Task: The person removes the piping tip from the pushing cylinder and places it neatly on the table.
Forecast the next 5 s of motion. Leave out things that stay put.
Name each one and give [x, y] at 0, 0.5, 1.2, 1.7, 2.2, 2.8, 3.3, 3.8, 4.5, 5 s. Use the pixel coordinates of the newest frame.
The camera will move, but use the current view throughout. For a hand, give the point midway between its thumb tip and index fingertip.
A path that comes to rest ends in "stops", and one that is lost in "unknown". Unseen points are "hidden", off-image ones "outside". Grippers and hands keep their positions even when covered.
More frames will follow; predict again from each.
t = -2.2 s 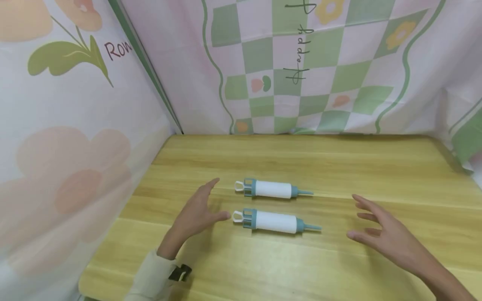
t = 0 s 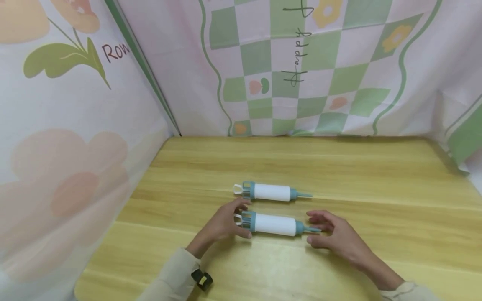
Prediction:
long teal piping tip: [312, 230] [312, 230] [313, 232] [315, 228] [321, 228] stops

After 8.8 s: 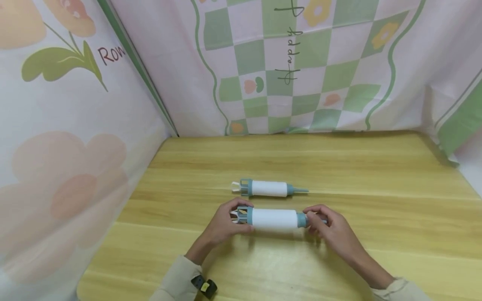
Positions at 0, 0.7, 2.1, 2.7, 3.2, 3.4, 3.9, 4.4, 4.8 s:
right hand: [316, 212] [313, 216] [314, 213] [312, 216] [311, 219] [310, 219] [310, 221] [313, 219] [318, 218]

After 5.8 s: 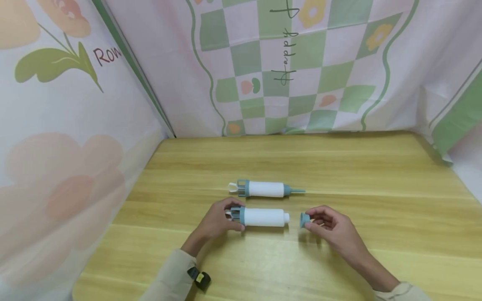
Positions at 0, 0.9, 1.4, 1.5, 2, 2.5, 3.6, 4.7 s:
teal screw ring: [304, 220] [303, 220] [302, 220] [302, 220] [301, 219] [303, 218] [299, 216] [292, 215]
left hand: [255, 217] [257, 217] [256, 215] [256, 214] [254, 208] [253, 204] [268, 209] [289, 214]
right hand: [316, 219] [314, 220] [314, 220] [314, 220] [313, 217] [315, 216] [312, 213] [305, 212]

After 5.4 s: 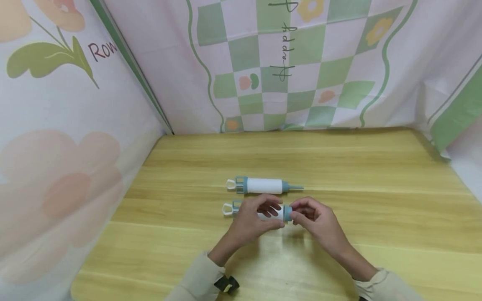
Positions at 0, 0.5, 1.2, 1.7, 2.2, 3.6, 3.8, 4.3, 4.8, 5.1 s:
long teal piping tip: hidden hidden [291, 213] [292, 214] [291, 215] [282, 213] stops

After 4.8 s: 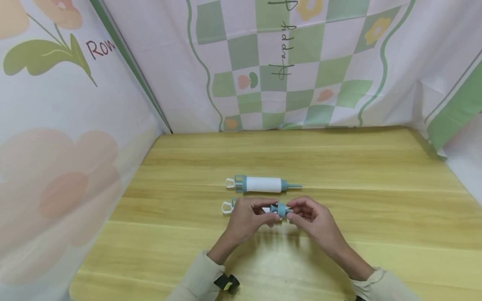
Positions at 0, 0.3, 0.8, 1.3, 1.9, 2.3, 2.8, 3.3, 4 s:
teal screw ring: [282, 210] [281, 210] [282, 210] [285, 211] [290, 210] [295, 210] [307, 209] [323, 210] [338, 213]
long teal piping tip: [280, 209] [280, 209] [280, 210] [281, 210] [282, 210] [283, 209] [290, 209] [294, 210] [314, 212]
left hand: [290, 209] [290, 209] [290, 210] [292, 211] [290, 208] [289, 210] [293, 210] [299, 214] [318, 215]
right hand: [298, 210] [296, 210] [295, 210] [297, 210] [303, 209] [308, 209] [318, 209] [334, 208] [348, 211]

